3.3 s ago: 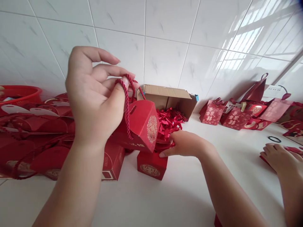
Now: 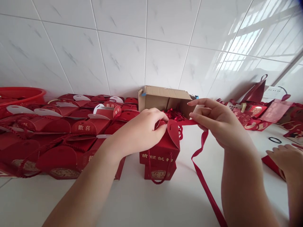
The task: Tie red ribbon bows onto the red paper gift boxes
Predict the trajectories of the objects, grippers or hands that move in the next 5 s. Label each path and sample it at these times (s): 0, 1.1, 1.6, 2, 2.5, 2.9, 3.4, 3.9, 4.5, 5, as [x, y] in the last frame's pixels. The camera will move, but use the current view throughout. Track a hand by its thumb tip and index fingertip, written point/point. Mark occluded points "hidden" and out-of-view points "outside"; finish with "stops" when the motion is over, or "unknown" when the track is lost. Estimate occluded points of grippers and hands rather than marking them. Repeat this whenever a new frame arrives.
red satin ribbon: [196, 161] [190, 158] [177, 128] [178, 137] [180, 147] [177, 148] [178, 149] [146, 120] [164, 125] [163, 124]
left hand: [169, 124]/[170, 129] [162, 112]/[163, 120] [161, 115]/[162, 111] [158, 124]/[157, 117] [151, 118]/[153, 114] [152, 118]/[154, 116] [148, 111]/[149, 106] [98, 81]/[88, 70] [152, 123]/[147, 130] [154, 119]/[144, 124]
right hand: [191, 115]/[188, 107] [180, 115]/[174, 108] [191, 80]/[184, 87] unknown

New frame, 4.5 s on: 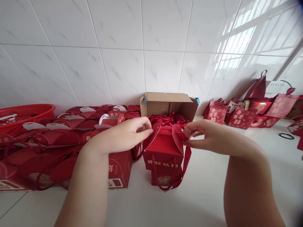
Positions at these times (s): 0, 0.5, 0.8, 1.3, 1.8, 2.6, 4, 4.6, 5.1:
red satin ribbon: [167, 131] [166, 129] [166, 129] [168, 131] [167, 131] [165, 129] [165, 128] [169, 129] [171, 58]
left hand: [155, 130]/[151, 136] [156, 125]/[147, 131] [145, 123]/[137, 124] [145, 135]/[143, 133] [141, 129]/[135, 128] [138, 118]/[144, 113] [146, 47]/[157, 56] [158, 33]/[173, 56] [180, 50]/[170, 78]
right hand: [188, 143]/[192, 143] [193, 136]/[198, 134] [197, 138]/[200, 135] [200, 137]/[204, 134] [191, 145]/[201, 142] [190, 123]/[189, 100] [194, 57]/[187, 65] [197, 50]/[195, 57] [176, 61]/[178, 73]

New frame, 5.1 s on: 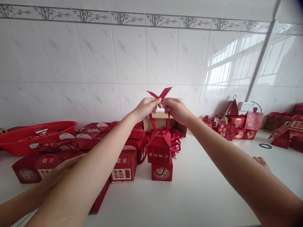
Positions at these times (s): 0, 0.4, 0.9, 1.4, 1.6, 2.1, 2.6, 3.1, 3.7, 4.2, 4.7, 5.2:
red satin ribbon: [160, 101] [162, 105] [155, 112] [162, 130] [160, 136] [160, 135] [159, 136] [160, 136] [168, 130] [163, 129] [162, 131] [157, 133]
left hand: [163, 98]/[160, 107] [155, 104]/[157, 103] [153, 100]/[156, 103] [135, 121]/[136, 117] [130, 134]/[133, 133] [155, 136]/[152, 135] [156, 138]/[152, 134] [154, 139]/[144, 140] [164, 136]/[157, 130] [164, 126]/[159, 120] [159, 133]/[156, 132] [155, 130]/[144, 134]
right hand: [161, 102]/[162, 106] [163, 104]/[163, 108] [162, 109]/[159, 112] [195, 123]/[193, 126] [199, 134]/[197, 136] [167, 134]/[171, 137] [163, 139]/[162, 139] [168, 137]/[181, 142] [175, 125]/[174, 128] [163, 133]/[163, 133] [161, 130]/[161, 133] [161, 135]/[161, 135]

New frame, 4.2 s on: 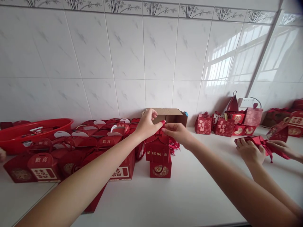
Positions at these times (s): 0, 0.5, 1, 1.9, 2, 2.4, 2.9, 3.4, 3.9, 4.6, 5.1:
red satin ribbon: [161, 126] [160, 128] [155, 130] [157, 129] [158, 130] [156, 131] [158, 129] [159, 130] [160, 131] [160, 132] [158, 132]
left hand: [162, 123]/[157, 117] [157, 130]/[155, 129] [153, 127]/[141, 131] [157, 127]/[154, 128] [158, 130]/[153, 129] [157, 131]/[153, 128] [157, 128]/[154, 127] [158, 132]/[157, 132] [158, 134]/[157, 133] [154, 134]/[155, 133] [156, 130]/[155, 131]
right hand: [161, 130]/[161, 131] [160, 128]/[159, 130] [159, 132]/[159, 132] [158, 128]/[163, 128] [158, 128]/[164, 127] [157, 132]/[157, 133] [157, 128]/[155, 134] [162, 134]/[158, 134] [165, 133]/[164, 129] [166, 131]/[159, 131] [168, 133]/[156, 134]

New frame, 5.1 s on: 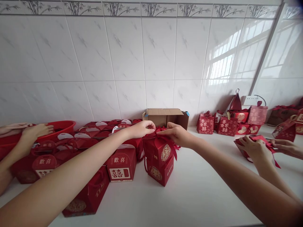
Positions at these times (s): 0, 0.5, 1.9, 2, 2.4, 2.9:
red satin ribbon: [158, 132] [160, 133] [161, 133] [160, 132] [163, 131] [165, 132]
left hand: [156, 131]/[155, 131] [159, 131]/[158, 134] [161, 131]/[153, 135] [162, 130]/[153, 133] [164, 132]/[154, 134] [164, 135]/[154, 134]
right hand: [168, 133]/[156, 135] [170, 136]/[157, 142] [170, 136]/[159, 140] [168, 133]/[160, 135] [165, 128]/[165, 125] [167, 127]/[173, 125]

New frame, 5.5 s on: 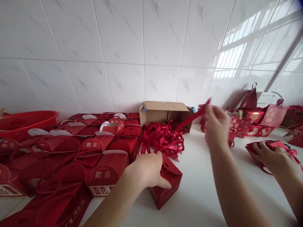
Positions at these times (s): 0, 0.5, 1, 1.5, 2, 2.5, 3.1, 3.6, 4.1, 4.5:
red gift box with gold emblem: [165, 182] [161, 170] [161, 170] [161, 171] [161, 168] [165, 168] [168, 170] stops
red satin ribbon: [192, 118] [181, 154] [178, 155] [177, 156] [174, 154] [195, 142] [161, 145] [161, 147] stops
left hand: [169, 187]/[163, 169] [162, 163]/[159, 162] [163, 157]/[162, 158] [164, 157]/[164, 158] [165, 137]/[165, 141] [158, 152]/[155, 154] [159, 148]/[158, 149] [158, 148]/[160, 147] [158, 149]/[160, 148] [158, 149]/[160, 151]
right hand: [205, 106]/[199, 109] [175, 149]/[176, 150] [173, 155]/[171, 155] [170, 158]/[169, 156] [168, 144]/[170, 149] [221, 110]/[206, 118] [161, 147]/[168, 154] [164, 152]/[165, 158] [165, 153]/[169, 159] [164, 151]/[165, 157]

